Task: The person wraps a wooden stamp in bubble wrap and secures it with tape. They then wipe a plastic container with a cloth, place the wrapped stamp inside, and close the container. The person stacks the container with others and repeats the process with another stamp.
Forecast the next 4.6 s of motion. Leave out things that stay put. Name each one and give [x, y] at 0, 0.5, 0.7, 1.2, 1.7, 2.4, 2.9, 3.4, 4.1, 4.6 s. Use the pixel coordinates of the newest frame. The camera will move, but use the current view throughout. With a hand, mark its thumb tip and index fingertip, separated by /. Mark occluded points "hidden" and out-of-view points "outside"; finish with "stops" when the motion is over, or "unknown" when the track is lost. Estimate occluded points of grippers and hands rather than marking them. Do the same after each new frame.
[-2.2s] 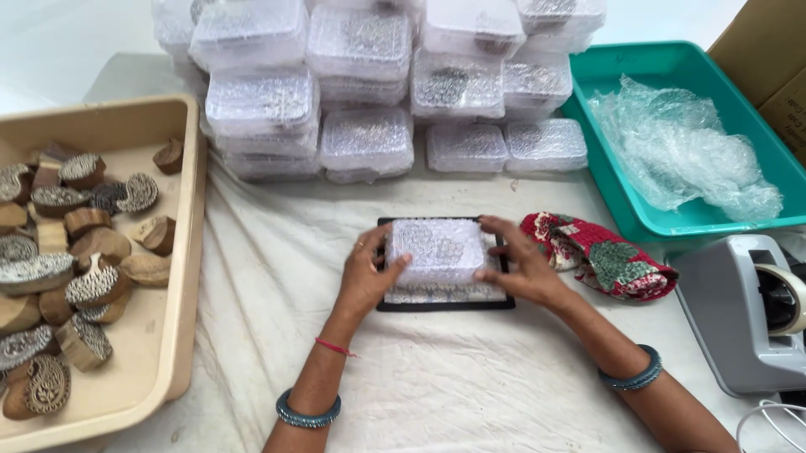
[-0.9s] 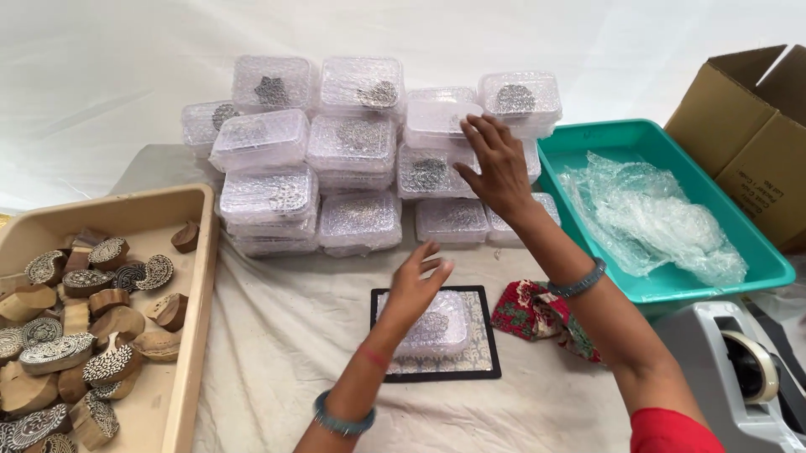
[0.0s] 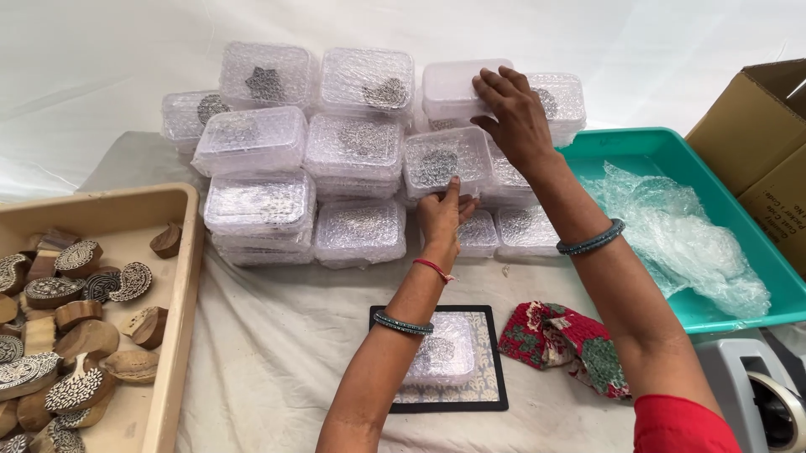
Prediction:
bubble-wrapped plastic container: [441, 351] [441, 351] [441, 351] [441, 351] [430, 358] [490, 267] [462, 240] stops
left hand: [456, 177]/[464, 192] [456, 171]/[463, 188] [460, 168]/[464, 184] [450, 175]/[455, 193] [446, 202]/[443, 194] [451, 203]/[463, 190] [444, 198]/[463, 186] [445, 208]/[460, 193] [440, 251]/[456, 230] [440, 187]/[484, 150]
right hand: [474, 121]/[476, 78] [464, 113]/[460, 82] [460, 115]/[461, 84] [471, 135]/[472, 100] [468, 403]/[435, 334] [513, 305]/[507, 258] [477, 269]/[477, 230] [474, 268]/[480, 222] [472, 266]/[485, 222] [478, 260]/[487, 225]

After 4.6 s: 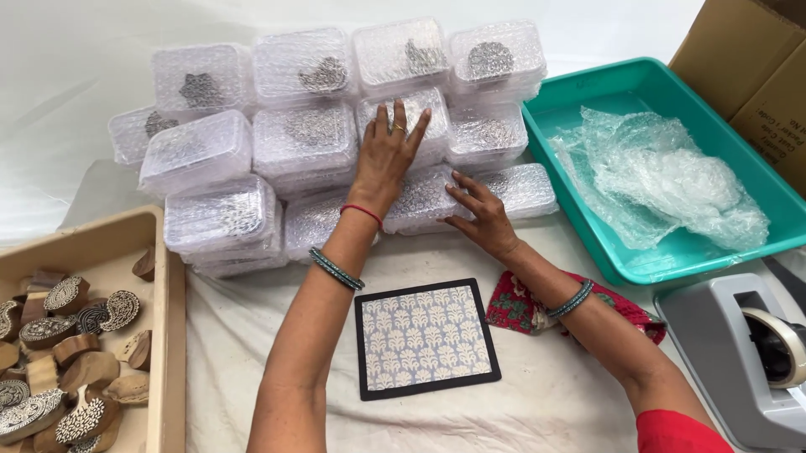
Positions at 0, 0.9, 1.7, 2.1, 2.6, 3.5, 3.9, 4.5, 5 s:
bubble-wrapped container with dark stamp: [404, 125] [404, 120] [398, 146] stops
red floral cloth: [535, 308] [535, 308] [535, 308] [535, 308] [535, 308] [470, 321] [461, 303] [576, 331] [576, 331]
left hand: [392, 153]/[427, 107] [390, 144]/[425, 105] [344, 351]/[342, 316] [374, 389]/[373, 356] [402, 411]/[385, 359] [403, 397]/[362, 347] [399, 398]/[365, 354] outside outside
right hand: [444, 221]/[445, 185] [444, 219]/[451, 190] [439, 230]/[444, 193] [439, 301]/[440, 291] [428, 352]/[419, 313] [466, 335]/[454, 320] [464, 303]/[462, 291] [439, 362]/[421, 323] outside/[361, 452]

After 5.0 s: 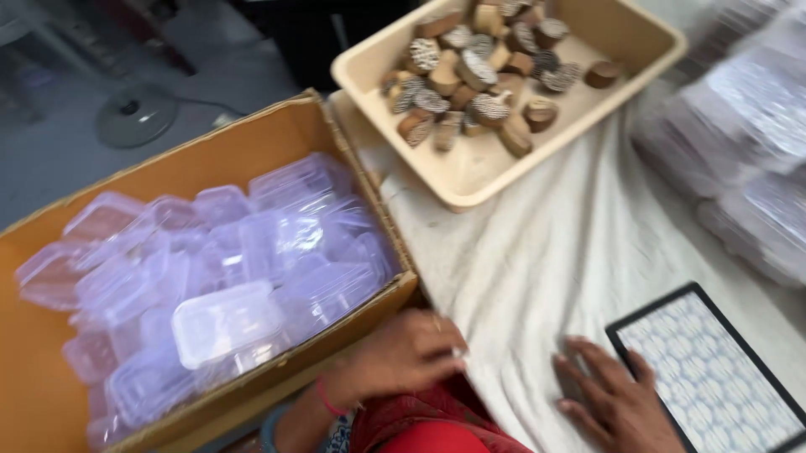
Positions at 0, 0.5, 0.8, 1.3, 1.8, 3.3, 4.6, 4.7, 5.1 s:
clear hinged plastic container: [325, 296] [325, 296] [335, 299] [344, 216] [792, 386] [757, 410] [696, 407] [698, 409] [747, 384]
left hand: [457, 364]/[454, 350] [293, 232]/[276, 211] [353, 324]/[338, 269] [355, 267]/[336, 177] [702, 405]/outside [678, 424]/[749, 346] [706, 370]/[722, 340] [705, 355]/[712, 325] [710, 444]/[741, 361]
right hand: [567, 399]/[567, 350] [711, 350]/[745, 333] [712, 362]/[747, 339] [715, 372]/[740, 340] outside [786, 447]/outside [712, 444]/[750, 431] [722, 442]/[749, 442] [751, 434]/[770, 428]

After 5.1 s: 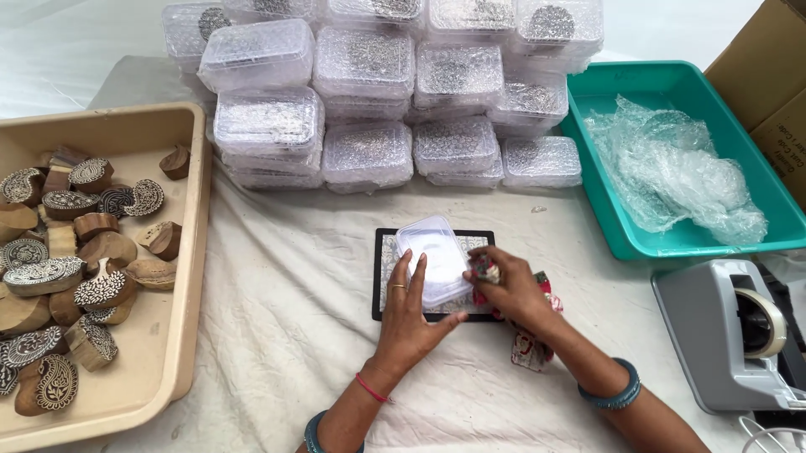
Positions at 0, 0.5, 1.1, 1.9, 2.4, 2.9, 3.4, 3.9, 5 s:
red floral cloth: [519, 308] [490, 300] [500, 275] [389, 265] [388, 275] [489, 253] [449, 278] [466, 302] [459, 304]
clear hinged plastic container: [433, 262] [435, 266] [416, 272] [411, 295] [409, 292] [441, 243] [442, 248] [453, 247] [470, 299]
left hand: [461, 311]/[419, 253] [428, 291]/[415, 250] [357, 252]/[380, 238] [358, 266]/[384, 264] [352, 260]/[386, 247] [388, 206]/[413, 191] [395, 218]/[422, 217] [402, 220]/[424, 231] [415, 226]/[434, 222]
right hand: [468, 276]/[472, 258] [458, 294]/[451, 259] [510, 295]/[500, 251] [400, 294]/[387, 257] [395, 307]/[387, 269] [483, 261]/[475, 232] [445, 275]/[449, 265] [460, 294]/[467, 289] [445, 269]/[429, 280]

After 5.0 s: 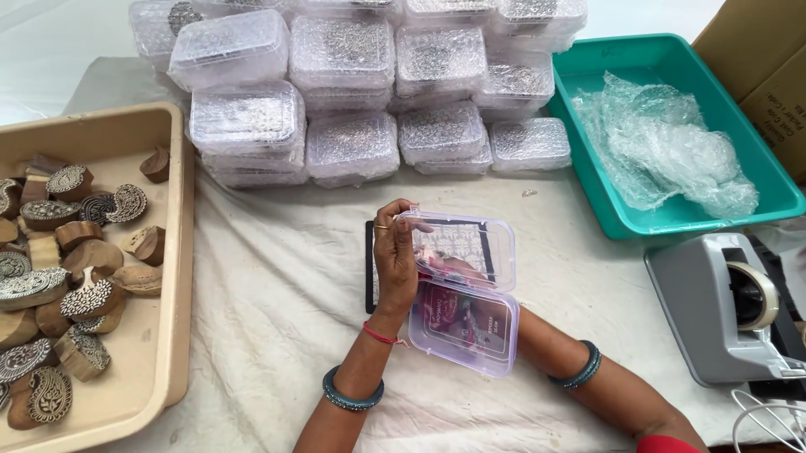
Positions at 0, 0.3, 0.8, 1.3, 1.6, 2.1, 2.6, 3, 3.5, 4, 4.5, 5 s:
red floral cloth: [453, 296] [483, 251] [498, 242] [431, 324] [497, 255] [534, 218] [557, 250] stops
clear hinged plastic container: [462, 292] [436, 264] [448, 252] [423, 249] [408, 236] [422, 238] [429, 249] [426, 243] [422, 231] stops
tree-shaped wooden stamp: [88, 297] [88, 297] [88, 297] [88, 297] [88, 297] [88, 297] [88, 297] [88, 297] [88, 297] [90, 299] [91, 279] [415, 259]
left hand: [401, 222]/[421, 216] [367, 216]/[384, 208] [415, 229]/[423, 219] [378, 237]/[380, 219] [361, 231]/[361, 213] [376, 221]/[384, 203] [403, 206]/[403, 193] [408, 268]/[384, 236] [303, 227]/[284, 206] [124, 297]/[45, 303] [124, 291]/[68, 255] [412, 287]/[416, 225]
right hand: [437, 262]/[422, 273] [488, 252]/[477, 227] [500, 226]/[502, 210] [434, 350]/[436, 340] [490, 280]/[496, 270] [537, 234]/[548, 222] [471, 254]/[469, 232] [469, 247]/[468, 228] [476, 228]/[476, 220] [479, 231]/[478, 227] [477, 237]/[477, 231] [445, 284]/[446, 245]

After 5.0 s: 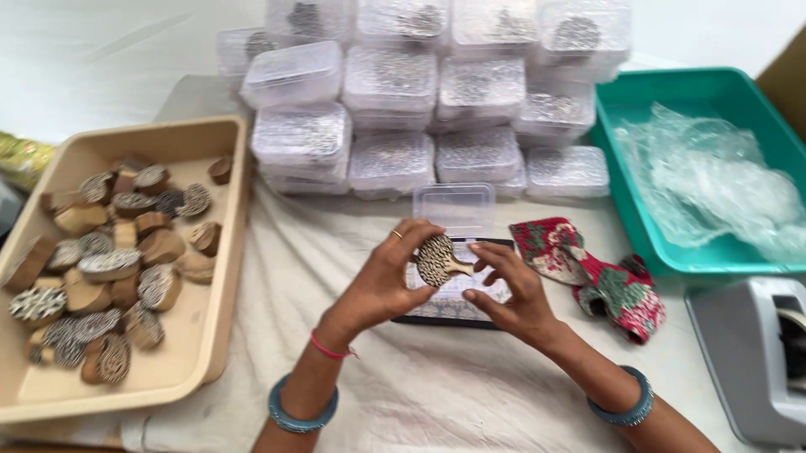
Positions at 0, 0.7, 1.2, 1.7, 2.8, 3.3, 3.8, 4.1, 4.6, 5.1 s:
red floral cloth: [589, 274] [563, 245] [519, 248] [516, 239] [506, 264] [508, 290] [503, 299] [498, 303] [588, 308] [647, 327]
tree-shaped wooden stamp: [440, 260] [472, 261] [480, 279] [485, 288] [473, 276] [479, 274] [479, 275] [481, 276] [571, 261] [588, 294]
left hand: [434, 286]/[441, 227] [468, 275]/[471, 242] [457, 279]/[474, 255] [459, 285]/[481, 269] [478, 297]/[469, 266] [463, 286]/[474, 270] [458, 281]/[462, 270] [459, 283]/[465, 272] [471, 292]/[473, 278] [428, 288]/[432, 276]
right hand: [467, 288]/[471, 250] [557, 268]/[568, 228] [535, 267]/[539, 255] [519, 257]/[519, 243] [505, 294]/[505, 282] [513, 269]/[507, 265] [488, 289]/[494, 258] [492, 289]/[496, 261] [585, 263]/[591, 251] [614, 265]/[636, 253]

